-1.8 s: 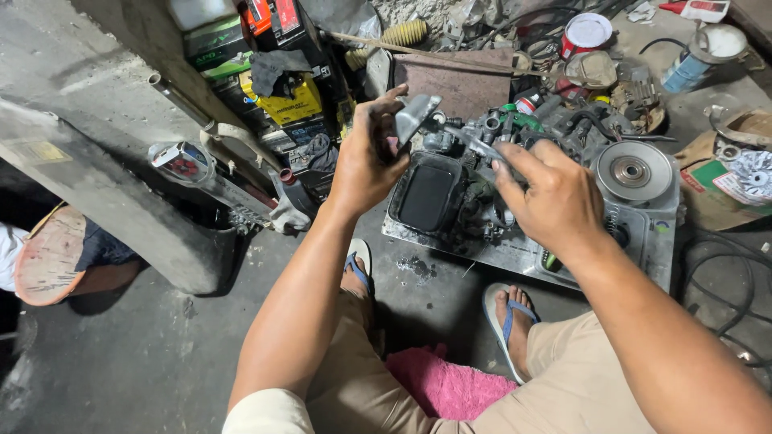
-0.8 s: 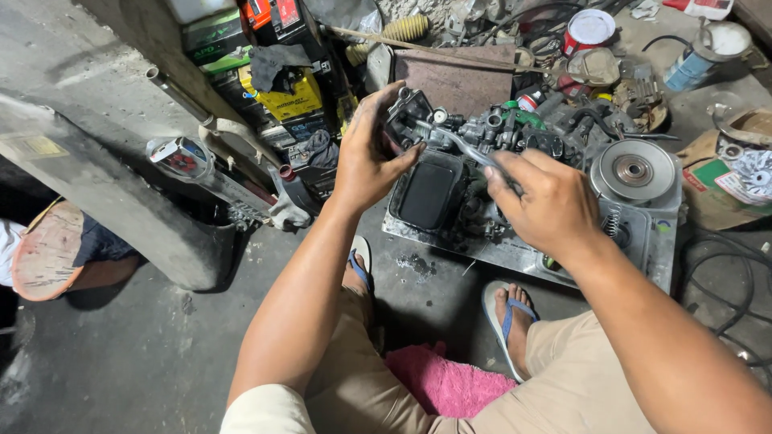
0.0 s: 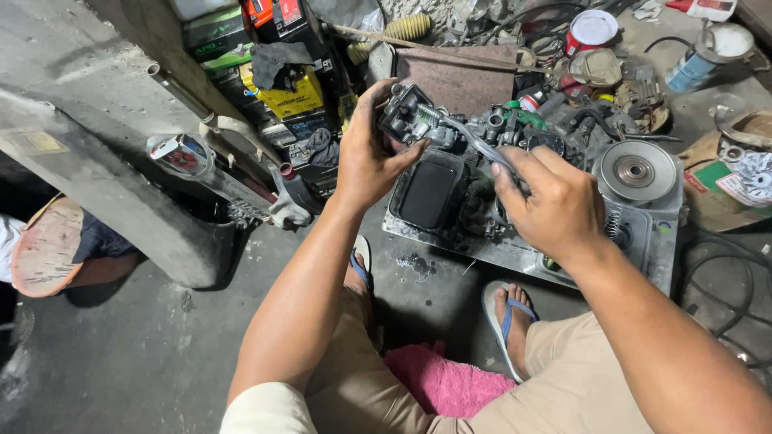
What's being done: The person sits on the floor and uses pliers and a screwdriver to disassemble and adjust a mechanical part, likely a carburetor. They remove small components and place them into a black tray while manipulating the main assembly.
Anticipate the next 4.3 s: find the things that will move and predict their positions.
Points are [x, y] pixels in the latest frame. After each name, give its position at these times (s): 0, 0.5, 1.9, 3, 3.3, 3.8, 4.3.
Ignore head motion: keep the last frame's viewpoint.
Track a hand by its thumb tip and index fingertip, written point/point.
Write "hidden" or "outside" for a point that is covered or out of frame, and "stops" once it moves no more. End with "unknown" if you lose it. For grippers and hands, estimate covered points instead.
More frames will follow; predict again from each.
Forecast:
left hand: [426, 143]/[389, 81] [422, 145]/[389, 81] [437, 150]/[413, 90] [404, 142]/[405, 85] [405, 141]/[407, 85] [408, 135]/[417, 92] [416, 144]/[396, 87]

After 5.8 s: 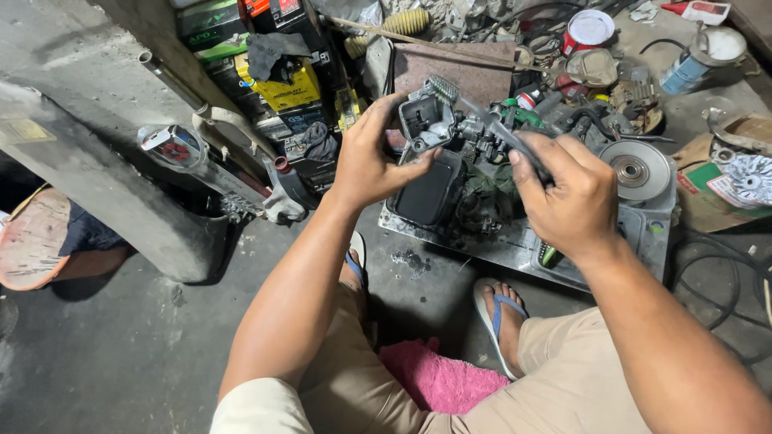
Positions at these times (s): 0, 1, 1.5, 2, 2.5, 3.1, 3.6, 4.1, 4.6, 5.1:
gray and green toothbrush: [495, 127] [497, 133] [500, 128] [501, 126] [496, 131] [505, 128] [502, 129] [515, 117] [507, 131] [514, 122]
left hand: [439, 152]/[411, 99] [436, 157]/[417, 99] [433, 154]/[417, 96] [434, 156]/[421, 97] [435, 156]/[421, 98] [432, 156]/[417, 99] [428, 155]/[421, 97] [421, 151]/[425, 94] [426, 151]/[424, 92] [414, 154]/[431, 98]
right hand: [517, 154]/[513, 141] [520, 154]/[519, 148] [525, 152]/[523, 147] [525, 153]/[526, 144] [518, 153]/[520, 147] [527, 152]/[528, 147] [525, 151]/[525, 144] [539, 142]/[539, 134] [533, 150]/[531, 141] [540, 152]/[545, 134]

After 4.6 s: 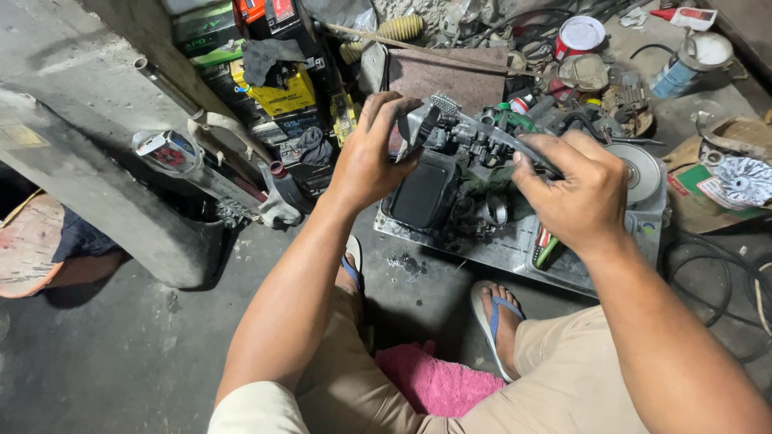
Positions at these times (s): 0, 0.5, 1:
left hand: [419, 156]/[416, 98] [407, 158]/[423, 104] [410, 162]/[429, 110]

